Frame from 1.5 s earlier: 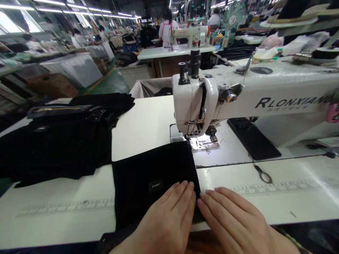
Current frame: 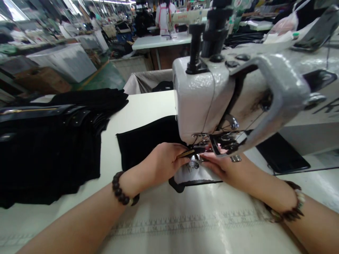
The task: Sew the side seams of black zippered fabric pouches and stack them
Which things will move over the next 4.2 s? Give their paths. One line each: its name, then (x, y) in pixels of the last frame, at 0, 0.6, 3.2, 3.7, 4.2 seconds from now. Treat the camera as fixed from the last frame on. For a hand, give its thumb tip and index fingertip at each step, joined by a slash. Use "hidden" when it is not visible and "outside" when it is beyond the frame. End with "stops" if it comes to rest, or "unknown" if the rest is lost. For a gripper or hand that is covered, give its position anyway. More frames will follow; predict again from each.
black zippered fabric pouch: (29, 152) (29, 152) (29, 152) (16, 156) outside
left hand: (189, 161)/(191, 158) (185, 173)/(192, 159) (31, 187)/(34, 162) outside/(16, 171) unknown
right hand: (208, 161)/(208, 163) (201, 172)/(201, 162) unknown

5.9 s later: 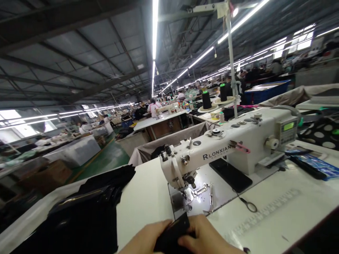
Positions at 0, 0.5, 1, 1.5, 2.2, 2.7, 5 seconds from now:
black zippered fabric pouch: (172, 240) outside outside outside outside outside (170, 229)
right hand: (182, 245)/(175, 250) (187, 238)/(194, 251) (186, 236)/(198, 250) (186, 240)/(197, 247) (194, 234)/(180, 248) outside (194, 215)/(190, 219)

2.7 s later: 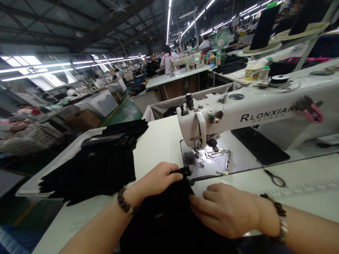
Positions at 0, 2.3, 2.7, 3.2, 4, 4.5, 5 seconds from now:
black zippered fabric pouch: (169, 217) (180, 180) (175, 179) (175, 173) (172, 167) stops
metal swing-away seam guide: (228, 162) (228, 162) (228, 162) (228, 162) (213, 164) (210, 153) (210, 153)
right hand: (199, 215)/(193, 212) (205, 172)/(199, 174) (206, 172)/(200, 173) (204, 167)/(198, 164) (216, 167)/(217, 163) (210, 180)/(207, 175) (211, 197)/(206, 187)

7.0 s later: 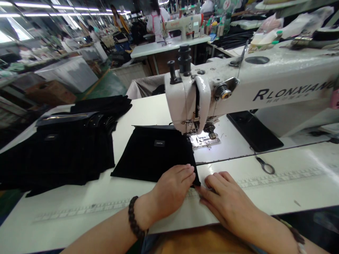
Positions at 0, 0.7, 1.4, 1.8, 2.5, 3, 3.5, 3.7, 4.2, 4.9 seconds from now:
black zippered fabric pouch: (157, 154) (156, 152) (157, 152) (157, 153) (156, 153) (157, 152) (157, 147) (157, 142) (154, 131) (153, 127)
left hand: (191, 181)/(198, 176) (190, 177)/(196, 173) (190, 181)/(196, 178) (192, 180)/(196, 179) (191, 181)/(196, 179) (191, 184)/(196, 181) (188, 176)/(194, 174) (186, 167)/(192, 165) (183, 150)/(188, 148) (183, 142)/(186, 142)
right hand: (202, 195)/(199, 193) (200, 191)/(196, 184) (201, 196)/(197, 187) (209, 187)/(202, 185) (201, 185)/(203, 189) (205, 189)/(204, 189) (203, 183)/(200, 178) (201, 173)/(200, 172) (197, 157)/(192, 151) (198, 156)/(192, 151)

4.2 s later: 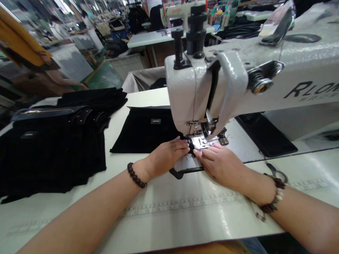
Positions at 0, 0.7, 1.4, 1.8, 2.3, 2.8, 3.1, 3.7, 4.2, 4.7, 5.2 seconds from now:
black zippered fabric pouch: (151, 130) (150, 126) (150, 127) (148, 203) (176, 219) (179, 224) (175, 212) (175, 226) (175, 227) (173, 224) (172, 225)
left hand: (184, 153)/(190, 151) (184, 143)/(187, 143) (181, 137)/(184, 136) (163, 163)/(164, 146) (204, 185)/(197, 162) (208, 215)/(200, 173) outside outside outside outside outside
right hand: (199, 161)/(194, 153) (201, 161)/(194, 154) (200, 160)/(195, 156) (204, 164)/(196, 157) (207, 167)/(202, 165) (234, 235)/(233, 248) outside outside outside outside outside

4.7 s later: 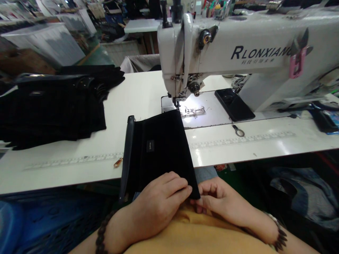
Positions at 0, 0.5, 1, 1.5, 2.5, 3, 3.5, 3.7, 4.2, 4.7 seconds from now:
black zippered fabric pouch: (158, 152) (157, 152) (156, 150) (157, 147) (154, 121) (153, 106) (152, 95) (151, 92) (151, 91) (147, 94)
left hand: (183, 195)/(193, 191) (185, 199)/(190, 193) (183, 203)/(192, 193) (187, 190)/(187, 191) (176, 147)/(178, 150) (173, 125)/(176, 129) (171, 116)/(173, 117) (170, 109)/(173, 113) (171, 109)/(174, 112) (150, 109)/(142, 112)
right hand: (192, 201)/(199, 212) (193, 191)/(193, 206) (212, 206)/(197, 194) (202, 181)/(202, 196) (187, 148)/(184, 152) (182, 130)/(183, 134) (182, 120)/(178, 118) (183, 119)/(179, 119) (184, 117)/(179, 119) (187, 120)/(182, 119)

